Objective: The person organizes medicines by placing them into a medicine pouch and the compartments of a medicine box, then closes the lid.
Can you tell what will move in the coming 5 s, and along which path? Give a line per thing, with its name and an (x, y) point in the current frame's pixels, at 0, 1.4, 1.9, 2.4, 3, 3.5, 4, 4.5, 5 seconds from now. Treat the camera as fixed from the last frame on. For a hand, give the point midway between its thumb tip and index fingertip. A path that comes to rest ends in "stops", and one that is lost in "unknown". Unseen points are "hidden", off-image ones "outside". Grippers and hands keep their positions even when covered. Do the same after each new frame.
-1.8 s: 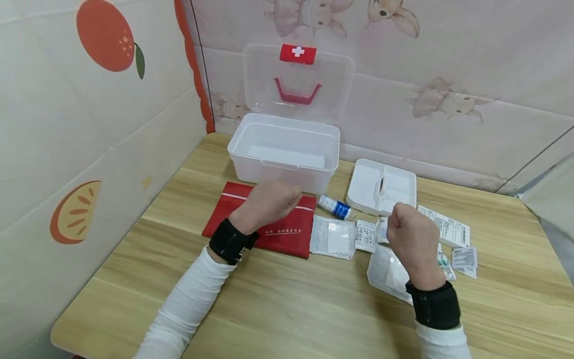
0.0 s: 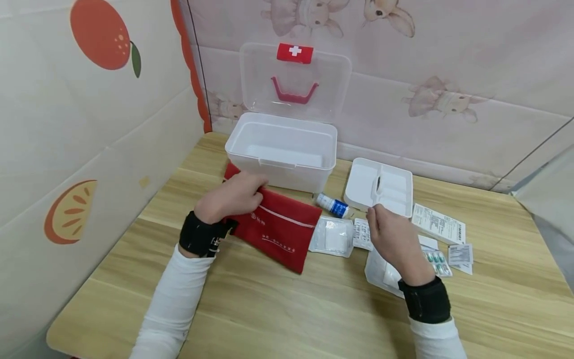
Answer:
red medicine pouch: (269, 222) (296, 231) (306, 214) (308, 210) (301, 209) (304, 207) (301, 205) stops
left hand: (260, 196) (289, 243) (289, 257) (279, 242) (275, 244) (279, 244) (278, 243) stops
right hand: (365, 218) (288, 271) (299, 252) (308, 240) (307, 231) (310, 233) (300, 221) (330, 207) (398, 225)

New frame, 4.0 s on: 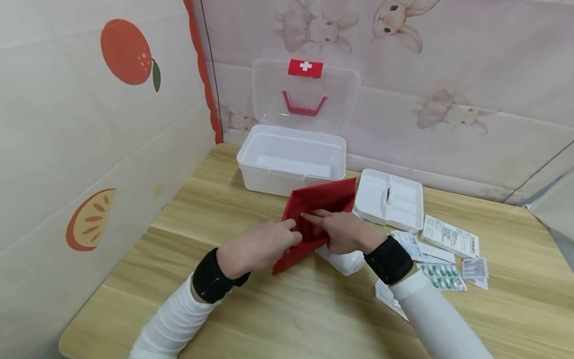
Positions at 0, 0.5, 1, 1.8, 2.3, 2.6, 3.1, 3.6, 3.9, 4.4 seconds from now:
small white sachets: (475, 271) (475, 271) (476, 273) (477, 276) (490, 276) (487, 276) hidden hidden hidden hidden
right hand: (310, 231) (341, 217) (409, 236) (465, 264) (490, 275) (488, 272) (437, 275) (438, 274) (438, 273) (443, 263)

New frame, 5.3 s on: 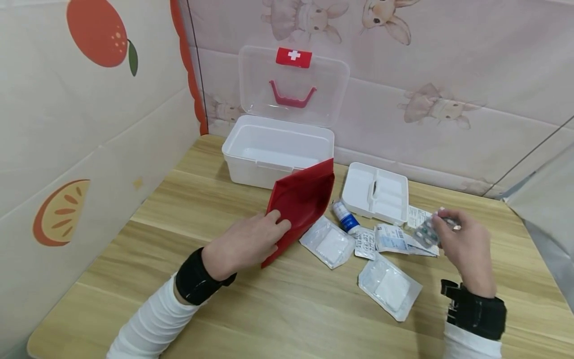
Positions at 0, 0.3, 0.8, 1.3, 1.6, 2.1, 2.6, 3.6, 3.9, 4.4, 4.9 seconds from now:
green capsule blister pack: (431, 230) (425, 211) (405, 207) (400, 212) (399, 210) (374, 198) (360, 195) (317, 206) (315, 211) (313, 215) (313, 216)
right hand: (431, 216) (428, 210) (417, 211) (408, 215) (408, 210) (390, 200) (365, 205) (328, 208) (323, 207) stops

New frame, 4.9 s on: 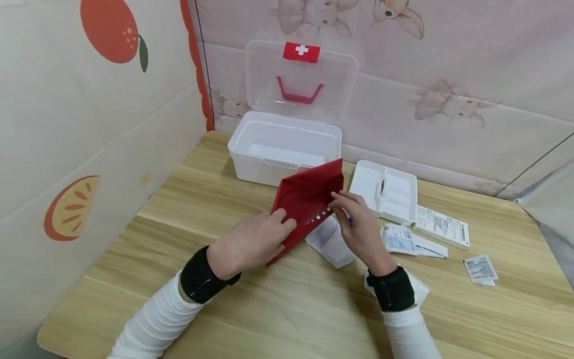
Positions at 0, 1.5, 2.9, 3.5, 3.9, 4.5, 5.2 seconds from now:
right hand: (327, 207) (331, 203) (372, 218) (402, 216) (393, 215) (371, 236) (367, 240)

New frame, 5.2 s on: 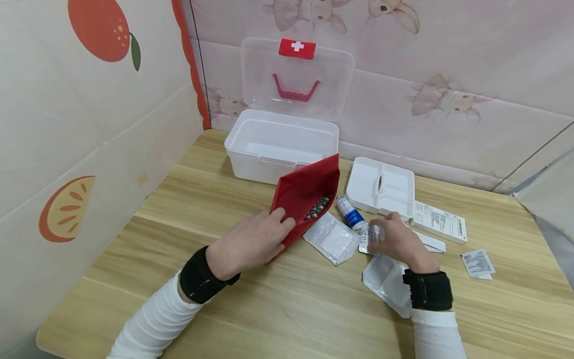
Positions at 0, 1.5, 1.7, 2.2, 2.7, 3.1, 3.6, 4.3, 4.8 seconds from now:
silver printed blister pack: (370, 235) (374, 221) (378, 211) (379, 190) (366, 191) (356, 193) (342, 198) (333, 200) (320, 204)
right hand: (364, 236) (369, 210) (376, 200) (381, 191) (371, 193) (363, 202) (347, 205) (344, 204) (328, 204)

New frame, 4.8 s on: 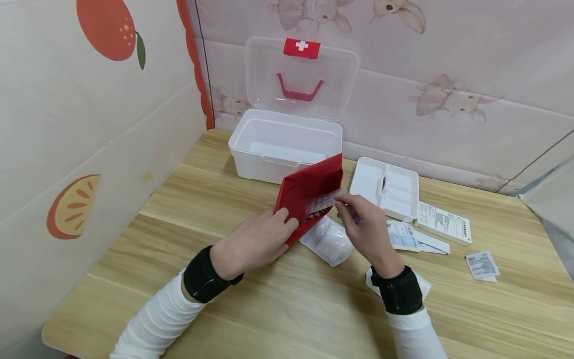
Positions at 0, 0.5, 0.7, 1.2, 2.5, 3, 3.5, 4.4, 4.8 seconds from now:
silver printed blister pack: (324, 203) (322, 206) (321, 206) (313, 214) stops
right hand: (332, 204) (327, 205) (327, 203) (326, 203) (332, 209) (339, 208) (355, 208) (420, 214) (433, 220)

